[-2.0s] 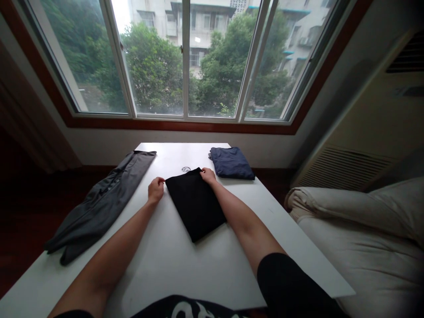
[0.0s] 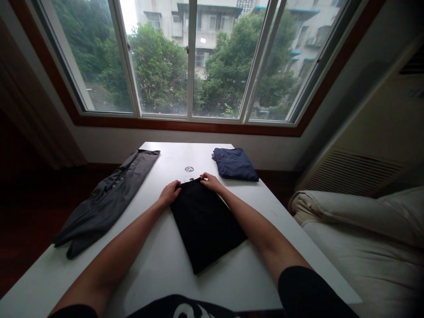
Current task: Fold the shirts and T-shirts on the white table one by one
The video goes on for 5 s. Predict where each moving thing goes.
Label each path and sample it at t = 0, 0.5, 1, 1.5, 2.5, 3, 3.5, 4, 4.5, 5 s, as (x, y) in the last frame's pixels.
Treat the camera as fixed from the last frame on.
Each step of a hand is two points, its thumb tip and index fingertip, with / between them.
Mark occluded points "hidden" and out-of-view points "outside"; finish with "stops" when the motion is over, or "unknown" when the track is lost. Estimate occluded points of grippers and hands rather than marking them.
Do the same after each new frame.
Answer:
black folded T-shirt: (205, 223) (204, 219) (204, 219) (200, 217) (199, 217) (198, 216) (197, 214) (196, 210) (198, 203) (194, 190)
left hand: (180, 189)/(182, 186) (178, 185)/(179, 184) (177, 185)/(178, 184) (174, 184)/(174, 184) (186, 194)/(186, 186) (181, 190)/(179, 182) (177, 189)/(175, 182) (187, 197)/(185, 188) (193, 205)/(193, 192) (192, 203)/(189, 193)
right hand: (202, 181)/(201, 180) (200, 176)/(201, 176) (198, 176)/(199, 175) (196, 175)/(195, 174) (186, 190)/(186, 182) (190, 183)/(193, 174) (181, 191)/(181, 182) (189, 181)/(192, 174) (193, 185)/(195, 177) (193, 199)/(195, 188)

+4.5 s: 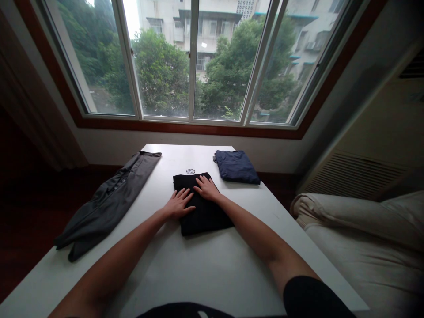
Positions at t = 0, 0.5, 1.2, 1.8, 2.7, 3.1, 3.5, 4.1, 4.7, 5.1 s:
black folded T-shirt: (200, 206) (196, 193) (194, 192) (197, 189) (197, 189) (197, 190) (196, 187) (197, 188) (198, 185) (220, 198)
left hand: (195, 208)/(195, 194) (194, 206)/(191, 195) (182, 196)/(179, 188) (184, 204)/(187, 200) (185, 213)/(186, 213) (186, 201)/(181, 206) (196, 209)/(196, 196) (188, 211)/(192, 212) (185, 206)/(188, 204) (194, 169)/(190, 169)
right hand: (195, 188)/(196, 179) (195, 202)/(196, 190) (200, 199)/(201, 188) (194, 201)/(195, 190) (197, 201)/(197, 190) (198, 199)/(198, 189) (199, 202)/(199, 190) (211, 215)/(206, 203) (225, 199)/(217, 195) (259, 175)/(252, 171)

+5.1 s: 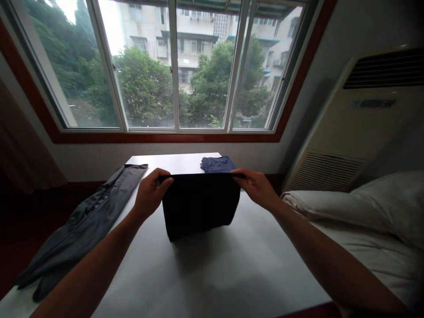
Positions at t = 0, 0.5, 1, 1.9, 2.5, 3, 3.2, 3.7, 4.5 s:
black folded T-shirt: (200, 204) (227, 160) (225, 170) stops
gray T-shirt with black lettering: (86, 226) (86, 226) (86, 226) (89, 212) (146, 206) (149, 215) (149, 231) (168, 237) (166, 236)
left hand: (173, 178)/(169, 178) (209, 127)/(208, 129) (216, 173)/(216, 174) (123, 198)/(116, 198) (193, 220)/(191, 222) (159, 236)/(155, 232) (160, 253)/(159, 252) (154, 257)/(153, 254) (159, 211)/(155, 205)
right hand: (234, 178)/(229, 175) (248, 131)/(250, 130) (246, 176)/(245, 176) (209, 176)/(209, 177) (176, 192)/(174, 194) (171, 201)/(169, 192) (190, 186)/(189, 183) (190, 186)/(191, 183) (225, 172)/(223, 174)

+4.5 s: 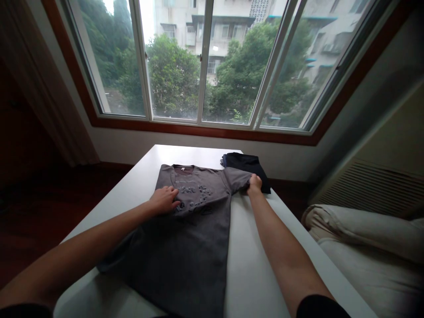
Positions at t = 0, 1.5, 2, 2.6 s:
gray T-shirt with black lettering: (185, 228) (181, 227) (176, 220) (178, 217)
left hand: (180, 202)/(176, 195) (163, 192)/(160, 190) (131, 176)/(128, 169) unknown
right hand: (251, 173)/(248, 174) (212, 184)/(211, 181) (201, 190)/(204, 181) (197, 181)/(200, 174)

